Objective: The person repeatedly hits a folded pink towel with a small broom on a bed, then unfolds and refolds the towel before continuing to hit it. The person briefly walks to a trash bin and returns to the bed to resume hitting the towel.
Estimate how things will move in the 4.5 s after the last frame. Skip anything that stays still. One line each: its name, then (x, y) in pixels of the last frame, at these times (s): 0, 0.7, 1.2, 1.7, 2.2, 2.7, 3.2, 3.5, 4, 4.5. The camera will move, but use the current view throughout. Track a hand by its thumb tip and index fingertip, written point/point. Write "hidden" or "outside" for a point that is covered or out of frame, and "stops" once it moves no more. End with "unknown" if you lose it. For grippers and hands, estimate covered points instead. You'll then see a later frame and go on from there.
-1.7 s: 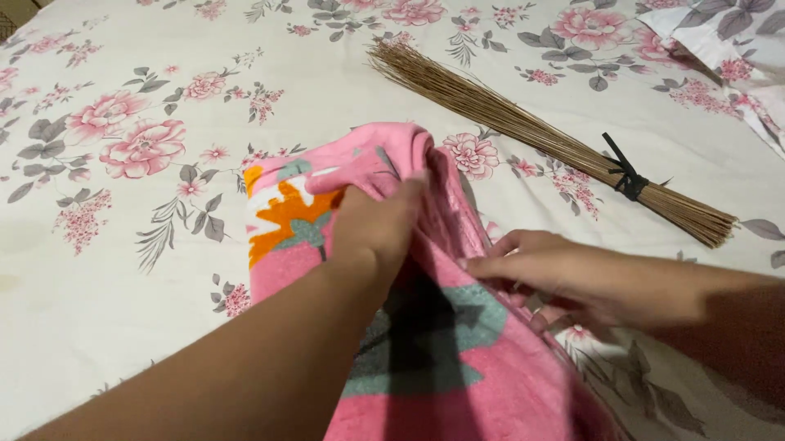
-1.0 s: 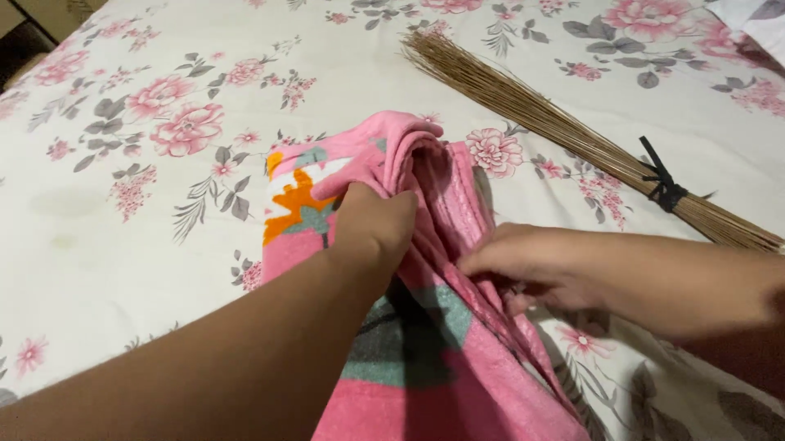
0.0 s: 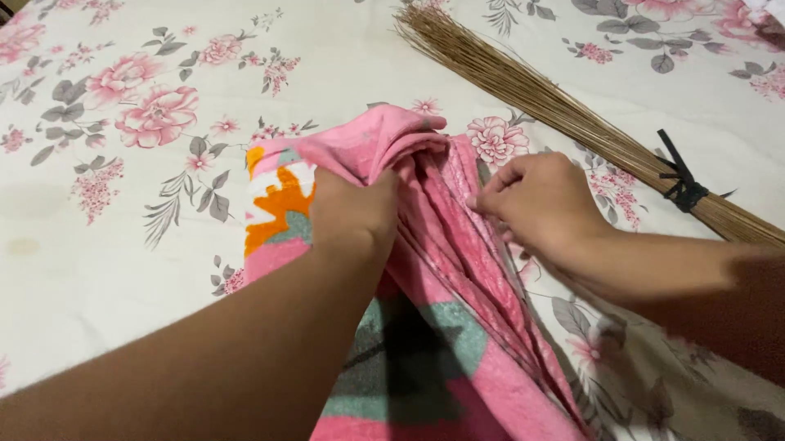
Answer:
pink floral towel: (399, 294) (406, 288) (408, 279) (400, 288) (386, 291) (387, 291) (401, 309) (398, 319) (456, 388) (495, 393)
left hand: (392, 169)/(353, 179) (318, 163)/(292, 166) (460, 156)/(402, 149) (383, 140)/(343, 131) (313, 140)/(295, 162) (301, 164)/(262, 163) (469, 225)/(435, 234) (465, 269)/(457, 269) (614, 207)/(588, 234) (763, 181)/(707, 199)
right hand: (471, 202)/(483, 207) (496, 187)/(488, 197) (474, 188)/(465, 193) (422, 171)/(427, 162) (416, 171)/(414, 166) (471, 187)/(474, 188) (517, 293)/(517, 299) (541, 307)/(551, 309) (598, 240)/(605, 241) outside

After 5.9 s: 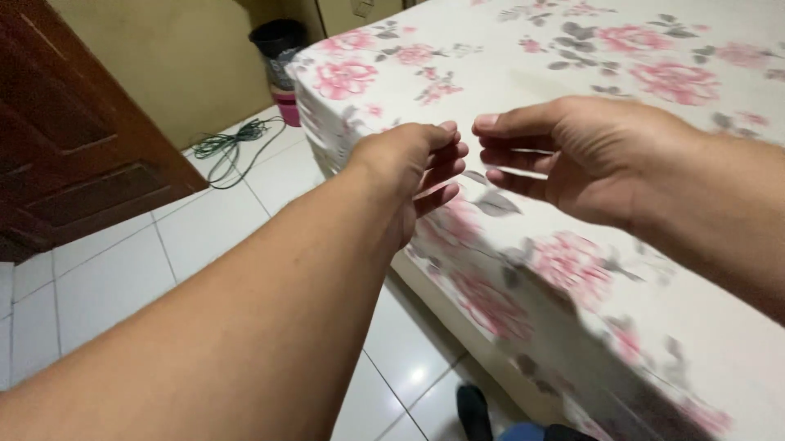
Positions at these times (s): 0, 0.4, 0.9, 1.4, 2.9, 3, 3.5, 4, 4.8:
left hand: (454, 129)/(458, 135) (391, 71)/(397, 77) (313, 54)/(322, 56) (218, 53)/(223, 56) (333, 104)/(329, 107) (328, 100)/(329, 101) (317, 92)/(320, 92) (308, 40)/(316, 50) (343, 25)/(350, 29)
right hand: (480, 131)/(484, 126) (401, 72)/(402, 74) (318, 50)/(320, 52) (230, 39)/(237, 41) (323, 62)/(324, 61) (317, 60)/(324, 60) (319, 52)/(320, 59) (300, 10)/(303, 22) (340, 3)/(345, 12)

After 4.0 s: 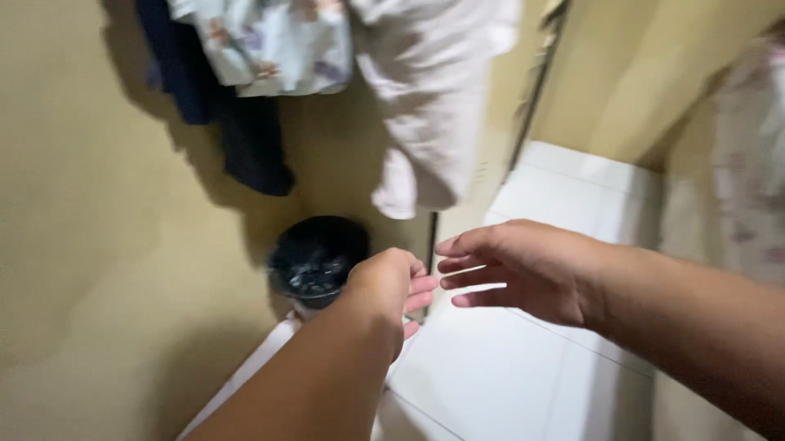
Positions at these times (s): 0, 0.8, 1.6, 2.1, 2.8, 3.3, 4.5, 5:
left hand: (420, 271)/(425, 272) (567, 276)/(575, 276) unknown
right hand: (449, 256)/(435, 262) (630, 274)/(610, 272) unknown

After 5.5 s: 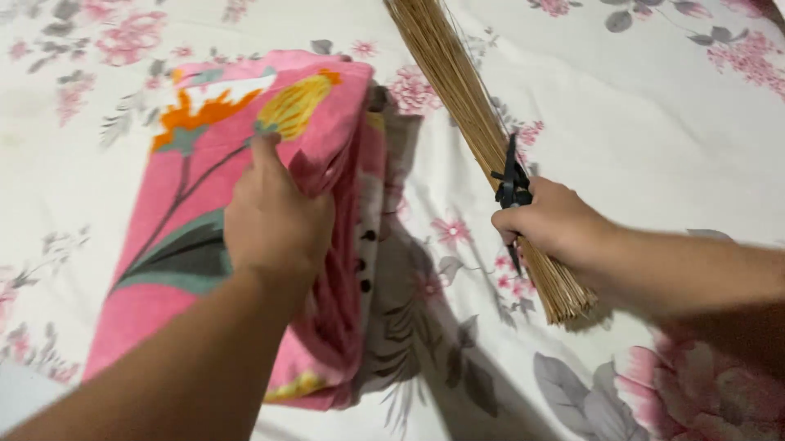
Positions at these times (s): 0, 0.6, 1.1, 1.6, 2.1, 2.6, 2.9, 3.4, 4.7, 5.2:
pink floral towel: (245, 233) (222, 230) (237, 228) (237, 228) (174, 266) (149, 298) (39, 336) stops
small stick broom: (476, 123) (347, 94) (228, 263) (214, 337) (127, 273) (242, 131) (246, 147) (274, 162) outside outside
left hand: (310, 199)/(283, 151) (328, 279)/(327, 262) (112, 326)/(142, 308) (73, 346)/(100, 320) (109, 325)/(128, 311) (202, 284)/(169, 255) (303, 328)/(184, 235) (309, 337)/(201, 241) (309, 340)/(206, 252) (302, 346)/(216, 252)
right hand: (506, 237)/(509, 219) (337, 228)/(343, 193) (282, 358)/(322, 346) (273, 411)/(304, 386) (205, 346)/(248, 322) (303, 292)/(308, 221) (257, 217)/(296, 222) (233, 201)/(308, 258) (261, 32)/(337, 76) (148, 96)/(247, 142)

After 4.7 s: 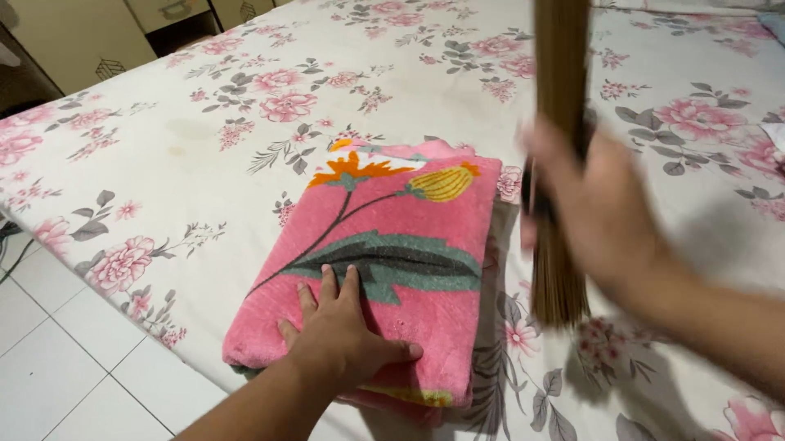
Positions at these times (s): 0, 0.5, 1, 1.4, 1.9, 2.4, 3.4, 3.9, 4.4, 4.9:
small stick broom: (561, 98) (492, 96) (435, 165) (406, 275) (373, 298) (408, 282) (458, 267) (475, 257) (476, 192) (446, 172)
left hand: (423, 356)/(348, 268) (414, 362)/(353, 271) (378, 306)/(363, 284) (310, 312)/(264, 295) (279, 251)/(268, 259) (315, 294)/(318, 282) (404, 329)/(339, 284) (419, 353)/(340, 286) (416, 352)/(340, 286) (413, 359)/(340, 289)
right hand: (527, 141)/(535, 168) (466, 158)/(490, 192) (441, 227)/(437, 220) (435, 323)/(451, 333) (423, 303)/(443, 315) (451, 317)/(461, 320) (485, 299)/(511, 334) (485, 271)/(510, 317) (486, 239)/(517, 266) (457, 248)/(466, 255)

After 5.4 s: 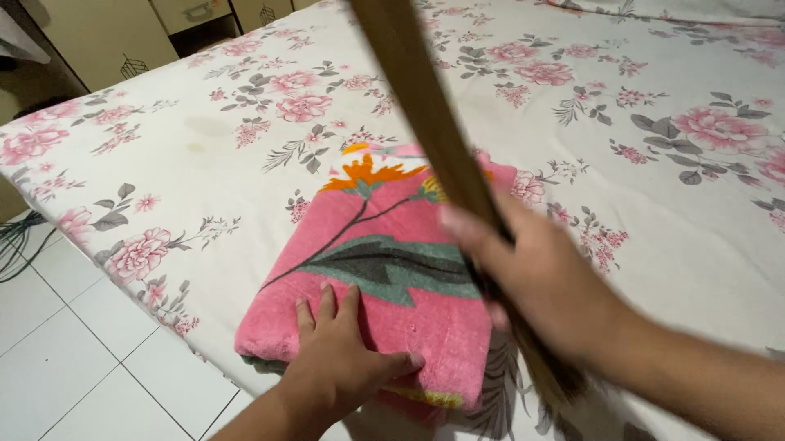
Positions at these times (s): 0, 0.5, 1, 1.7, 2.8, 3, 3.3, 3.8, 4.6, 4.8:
small stick broom: (448, 159) (386, 180) (364, 197) (359, 270) (371, 210) (389, 276) (401, 209) (448, 204) (472, 253) (464, 249)
left hand: (420, 358)/(348, 285) (297, 235)/(242, 238) (300, 232)/(243, 238) (278, 250)/(231, 256) (280, 273)/(237, 282) (301, 281)/(258, 284) (359, 297)/(308, 279) (408, 331)/(326, 277) (415, 345)/(332, 282) (415, 345)/(330, 283)
right hand: (447, 226)/(459, 234) (425, 269)/(434, 287) (410, 276)/(419, 293) (415, 272)/(425, 286) (420, 274)/(431, 287) (428, 281)/(435, 291) (451, 284)/(450, 292) (480, 266)/(496, 290) (495, 301)/(527, 335) (494, 300)/(526, 335)

